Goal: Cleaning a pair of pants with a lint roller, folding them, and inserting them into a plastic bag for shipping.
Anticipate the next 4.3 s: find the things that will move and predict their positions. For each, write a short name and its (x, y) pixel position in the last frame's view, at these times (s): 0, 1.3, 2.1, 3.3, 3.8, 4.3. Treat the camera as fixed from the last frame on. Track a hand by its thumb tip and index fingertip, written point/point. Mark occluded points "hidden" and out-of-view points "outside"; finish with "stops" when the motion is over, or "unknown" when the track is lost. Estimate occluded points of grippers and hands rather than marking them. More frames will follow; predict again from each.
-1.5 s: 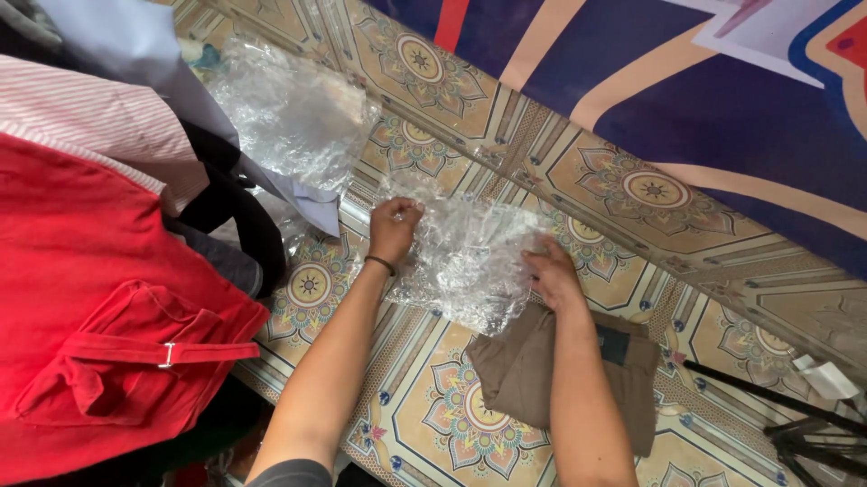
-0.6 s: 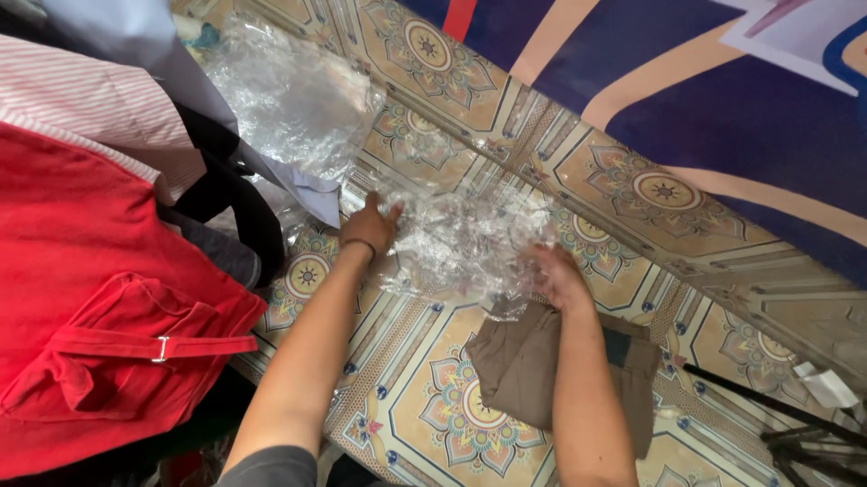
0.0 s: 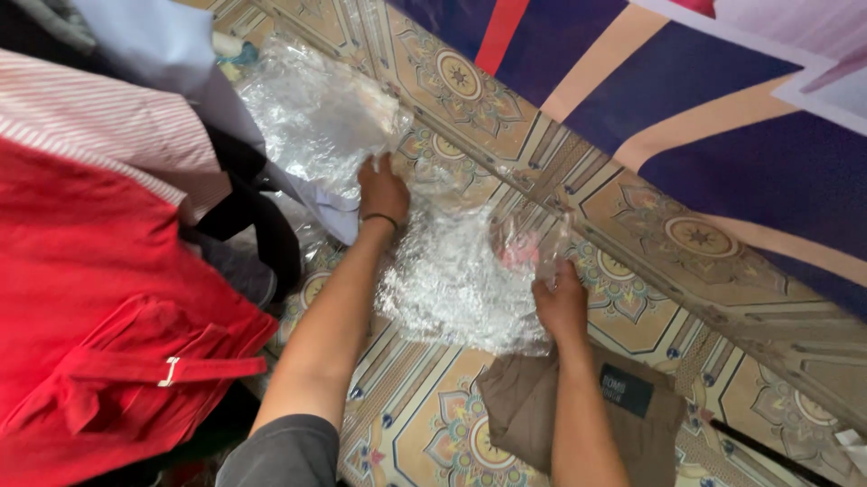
bunch of clear plastic bags: (471, 277) (481, 268) (464, 270) (481, 271) (479, 273) (578, 295)
left hand: (394, 179)/(385, 155) (446, 314)/(462, 313) (367, 166)/(340, 153) (397, 178)/(389, 159) (387, 162)/(382, 158) (494, 317)/(499, 307)
right hand: (538, 280)/(553, 262) (558, 283)/(550, 285) (513, 291)/(520, 281) (525, 283)/(535, 273) (537, 289)/(547, 278) (645, 321)/(663, 309)

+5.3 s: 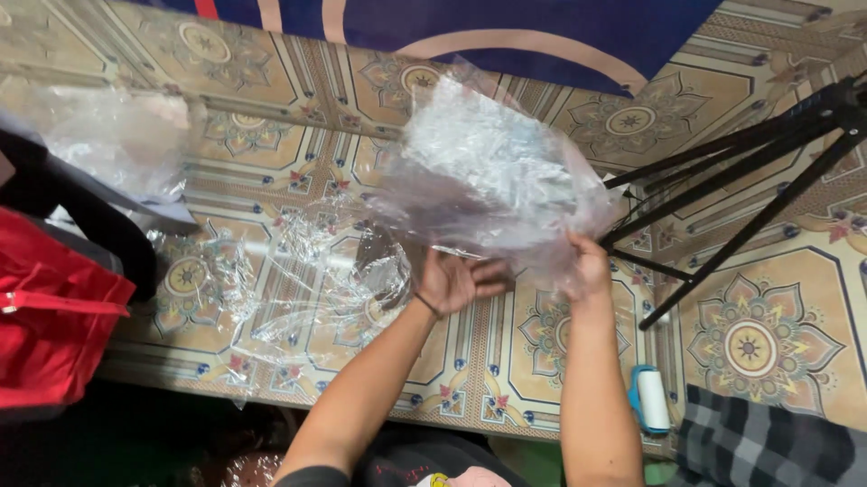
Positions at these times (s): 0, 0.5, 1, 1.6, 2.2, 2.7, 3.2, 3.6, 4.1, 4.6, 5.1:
bunch of clear plastic bags: (494, 176) (351, 154) (199, 110) (122, 144) (234, 145) (373, 239) (390, 265) (408, 270) (437, 260) (462, 255) (462, 272)
left hand: (434, 235)/(480, 240) (353, 205)/(325, 188) (183, 167)/(162, 188) (207, 185)/(174, 173) (215, 235)/(249, 208) (304, 246)/(315, 235) (259, 251)/(315, 248) (337, 272)/(327, 267) (449, 300)/(426, 257) (433, 267)/(416, 250) (441, 259)/(434, 252)
right hand: (567, 227)/(555, 224) (426, 192)/(435, 176) (259, 126)/(258, 114) (186, 160)/(205, 144) (299, 142)/(297, 148) (431, 237)/(430, 224) (466, 267)/(459, 249) (394, 262)/(404, 247) (484, 217)/(438, 236) (466, 261)/(507, 218) (474, 264)/(484, 256)

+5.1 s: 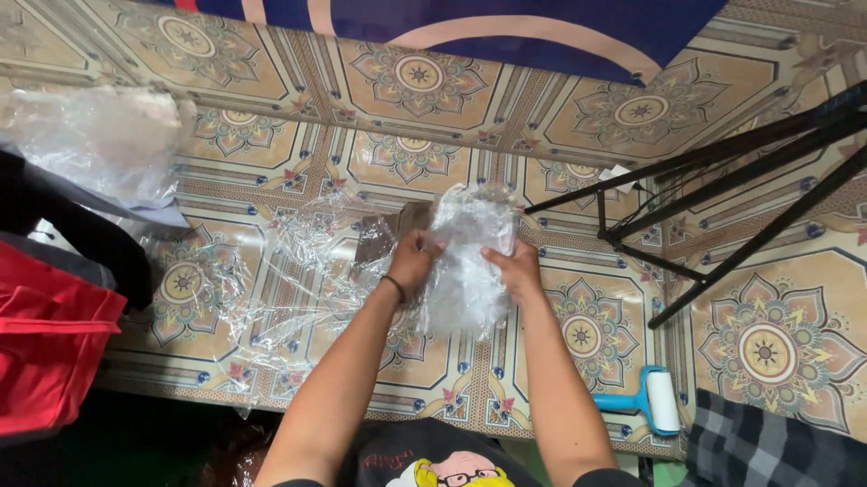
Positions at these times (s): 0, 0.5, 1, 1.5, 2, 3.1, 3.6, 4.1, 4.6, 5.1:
bunch of clear plastic bags: (467, 260) (445, 261) (410, 308) (400, 311) (355, 320) (253, 355) (244, 439) outside outside outside
left hand: (445, 247)/(438, 240) (418, 254)/(412, 243) (381, 292)/(386, 281) (376, 308)/(366, 277) (327, 312)/(316, 279) (264, 372)/(249, 351) (279, 448)/(221, 432) outside outside outside
right hand: (480, 252)/(490, 243) (464, 258)/(469, 240) (429, 281)/(434, 281) (421, 320)/(422, 237) (377, 330)/(379, 284) (266, 390)/(262, 287) (274, 463)/(230, 415) outside outside outside

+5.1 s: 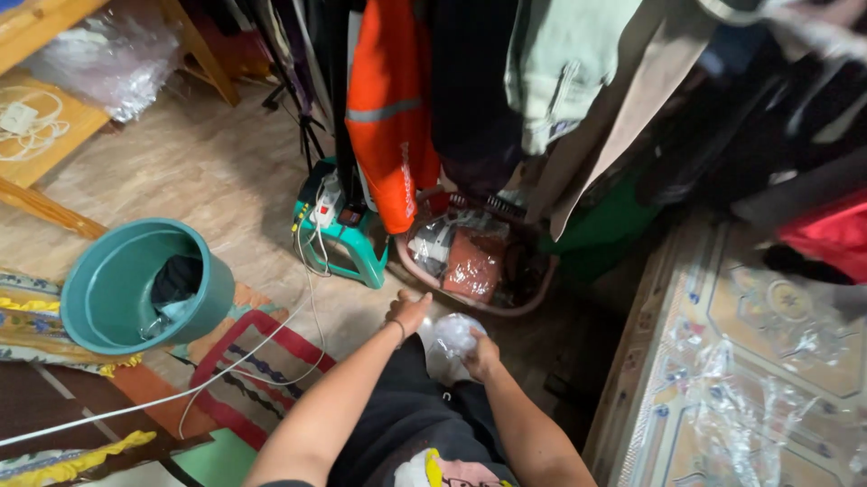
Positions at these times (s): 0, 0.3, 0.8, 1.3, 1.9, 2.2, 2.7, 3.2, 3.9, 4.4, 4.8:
bunch of clear plastic bags: (455, 338) (446, 354) hidden hidden hidden hidden hidden hidden hidden hidden hidden
single clear plastic bag: (745, 406) (745, 406) (745, 406) (745, 406) (743, 421) (752, 404) (759, 391) (774, 476) (765, 473) outside outside
left hand: (432, 291)/(406, 292) (413, 316)/(414, 312) (420, 317)/(420, 315) (644, 362)/(648, 365) outside outside/(840, 479) (807, 454)/(822, 447) outside outside outside outside
right hand: (469, 324)/(477, 333) (459, 352)/(455, 353) (455, 268)/(445, 291) (642, 365)/(639, 359) outside outside outside outside outside outside outside

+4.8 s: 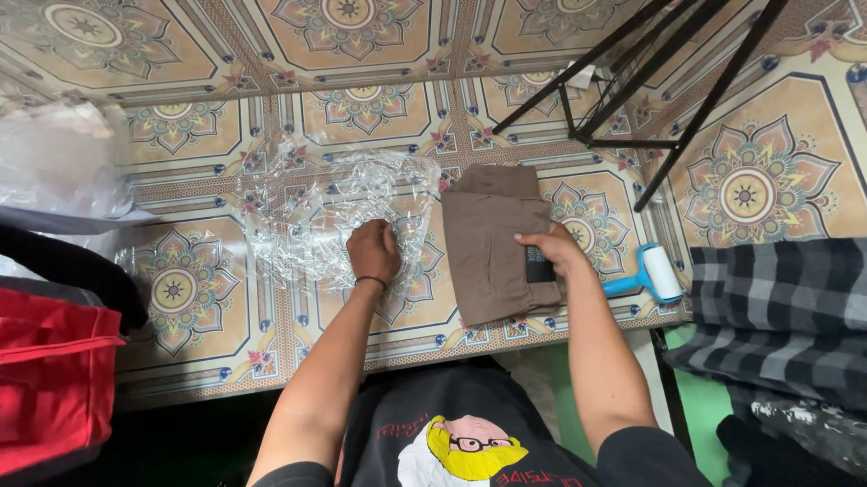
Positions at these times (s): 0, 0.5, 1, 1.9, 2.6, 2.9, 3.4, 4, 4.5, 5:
folded brown pants: (499, 245) (489, 230) (451, 242) (473, 266) (483, 257) (482, 262) (482, 269) (484, 272) (478, 271) (468, 255)
left hand: (389, 227)/(388, 228) (393, 218)/(392, 218) (398, 218)/(396, 217) (449, 226)/(443, 219) (461, 227)/(464, 205) (458, 233)/(462, 213) (456, 227)/(463, 217) (474, 218)/(470, 204) (474, 230)/(475, 217) (459, 208)/(452, 205)
right hand: (518, 239)/(540, 232) (519, 232)/(540, 233) (475, 244)/(488, 242) (499, 250)/(501, 244) (505, 208)/(502, 194) (498, 214)/(487, 194) (490, 227)/(502, 230) (495, 234)/(497, 208) (494, 223)/(506, 173) (479, 232)/(483, 214)

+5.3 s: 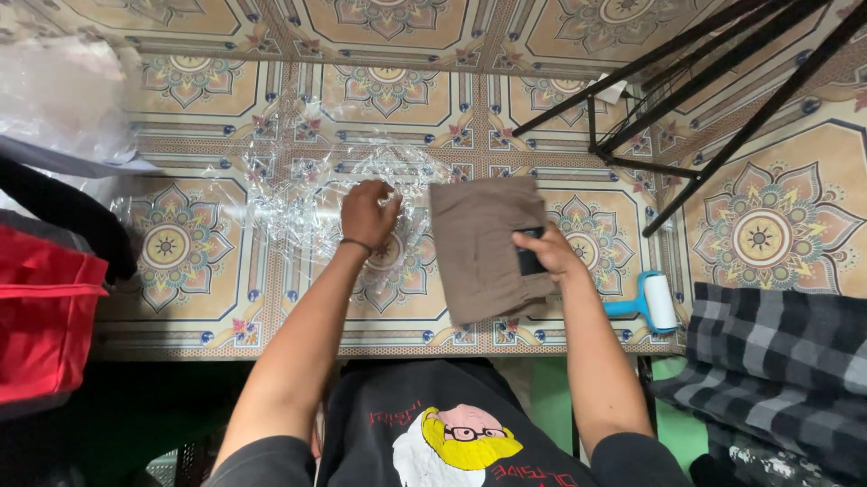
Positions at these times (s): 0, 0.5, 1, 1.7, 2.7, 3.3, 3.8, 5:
folded brown pants: (490, 249) (472, 261) (451, 216) (424, 220) (402, 138) (374, 162) (367, 160) (348, 233)
single clear plastic bag: (339, 189) (345, 197) (334, 184) (385, 205) (413, 182) (393, 200) (398, 203) (384, 218)
left hand: (398, 199)/(393, 195) (392, 215)/(391, 214) (397, 193)/(397, 194) (444, 205)/(446, 203) (411, 264)/(389, 246) (405, 288)/(407, 285) (345, 241)/(346, 247) (342, 208)/(319, 169)
right hand: (498, 240)/(505, 217) (497, 246)/(495, 240) (470, 216)/(477, 208) (447, 220)/(440, 218) (421, 165)/(407, 169) (402, 178)/(406, 172) (396, 179)/(409, 176) (356, 267)/(365, 226)

